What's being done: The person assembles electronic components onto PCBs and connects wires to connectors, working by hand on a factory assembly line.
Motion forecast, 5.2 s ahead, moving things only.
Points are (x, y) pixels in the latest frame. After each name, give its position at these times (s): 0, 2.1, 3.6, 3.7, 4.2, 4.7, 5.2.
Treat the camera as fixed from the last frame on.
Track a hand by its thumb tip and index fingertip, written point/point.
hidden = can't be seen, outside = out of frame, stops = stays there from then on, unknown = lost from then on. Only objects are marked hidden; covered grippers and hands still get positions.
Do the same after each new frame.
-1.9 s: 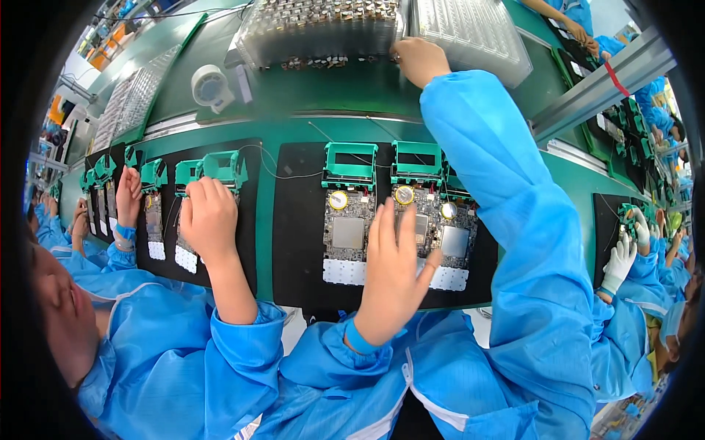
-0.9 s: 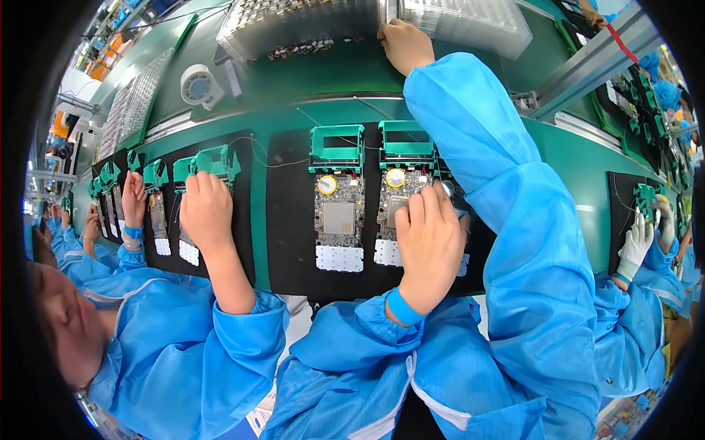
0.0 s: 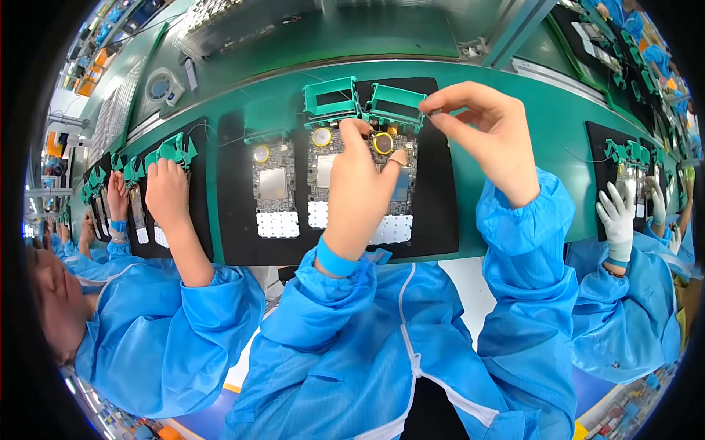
small wired component: (425, 113) (396, 124) (391, 135) (391, 135) (395, 133) (412, 136) (405, 133)
left hand: (404, 154)/(370, 132) (401, 138)/(389, 122) (396, 137)/(387, 125) (397, 133)/(388, 125) (401, 139)/(387, 130) (303, 191)/(287, 164) (237, 206)/(214, 188)
right hand: (435, 120)/(425, 103) (413, 124)/(399, 117) (409, 133)/(394, 124) (410, 133)/(395, 124) (408, 135)/(390, 123) (500, 177)/(508, 152) (440, 215)/(464, 189)

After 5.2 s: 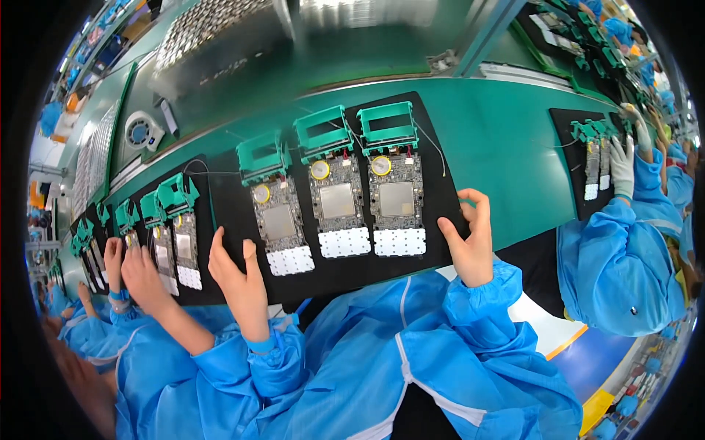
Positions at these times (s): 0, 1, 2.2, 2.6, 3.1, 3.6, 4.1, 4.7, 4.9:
black foam mat: (334, 200) (334, 191) hidden (425, 207) stops
black foam mat: (167, 236) (167, 236) (189, 232) (180, 242) stops
circuit board with green bracket: (275, 209) (297, 191) hidden (96, 235) (96, 235) (96, 235) hidden hidden hidden
circuit board with green bracket: (335, 187) (358, 179) hidden hidden (147, 247) (147, 247) hidden hidden hidden
circuit board with green bracket: (394, 184) (407, 188) hidden hidden (85, 266) (85, 266) hidden hidden hidden
circuit board with green bracket: (161, 242) (161, 242) (151, 247) (139, 251) (155, 249) (151, 249) stops
circuit board with green bracket: (183, 233) (183, 233) (159, 247) stops
left hand: (251, 241)/(223, 227) (293, 288)/(268, 229) (132, 253)/(122, 244) (137, 270)/(126, 249) (167, 243)/(146, 214) (156, 241)/(149, 215) (149, 241)/(138, 215) stops
right hand: (445, 220)/(463, 193) (491, 231)/(511, 209) (143, 94)/(139, 94) (56, 123)/(54, 121) (154, 226)/(150, 217) (158, 221)/(154, 212) (156, 221)/(151, 211) stops

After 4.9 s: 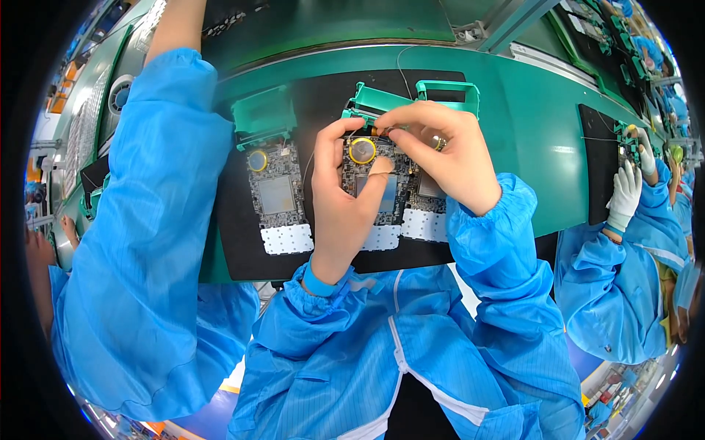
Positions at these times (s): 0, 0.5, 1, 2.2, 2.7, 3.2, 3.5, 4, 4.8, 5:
circuit board with green bracket: (431, 174) (431, 174) (431, 174) (431, 174) (431, 174) (449, 172) (452, 171) (448, 168) stops
small wired component: hidden hidden hidden hidden (515, 101) (452, 125) (455, 121) (448, 119) stops
left hand: (385, 163)/(362, 124) (375, 150)/(358, 121) (383, 142)/(356, 125) (425, 226)/(411, 194) (450, 173)/(436, 130) (456, 171)/(433, 112) (460, 157)/(426, 112) (448, 148)/(424, 113) (449, 148)/(433, 126) (447, 148)/(430, 125)
right hand: (397, 139)/(385, 126) (392, 148)/(374, 133) (393, 147)/(378, 125) outside (525, 99)/(509, 75) (462, 129)/(459, 118) (465, 124)/(460, 109) (458, 125)/(451, 111) stops

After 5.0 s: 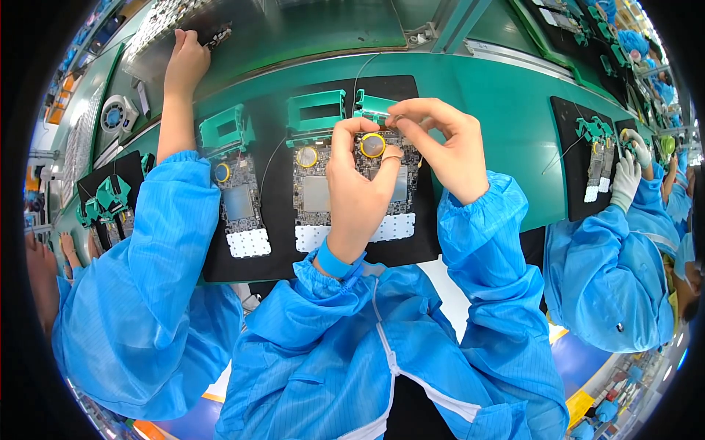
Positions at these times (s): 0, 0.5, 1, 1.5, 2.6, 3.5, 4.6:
black foam mat: (317, 181) (317, 181) (317, 181) (317, 181) (317, 181) (317, 181) (386, 167)
circuit board with green bracket: (236, 188) (236, 188) (236, 188) (236, 188) (236, 188) (236, 188) (337, 158)
circuit board with green bracket: (317, 177) (317, 177) (317, 177) (317, 177) (317, 177) (317, 177) (425, 159)
circuit board with green bracket: (387, 167) (390, 167) (391, 179) (387, 177) (384, 178) (387, 186) (483, 175)
small wired component: (391, 120) (392, 126) (389, 140) (385, 138) (385, 144) (391, 149) (488, 147)
left hand: (394, 149)/(375, 128) (397, 147)/(379, 128) (378, 146)/(369, 131) (364, 142)/(365, 129) (375, 144)/(361, 127) (392, 159)/(366, 136) (283, 216)/(246, 178)
right hand: (402, 124)/(393, 111) (404, 130)/(394, 118) (403, 147)/(388, 133) (397, 142)/(386, 132) (400, 146)/(386, 139) (403, 154)/(384, 142) (502, 195)/(516, 167)

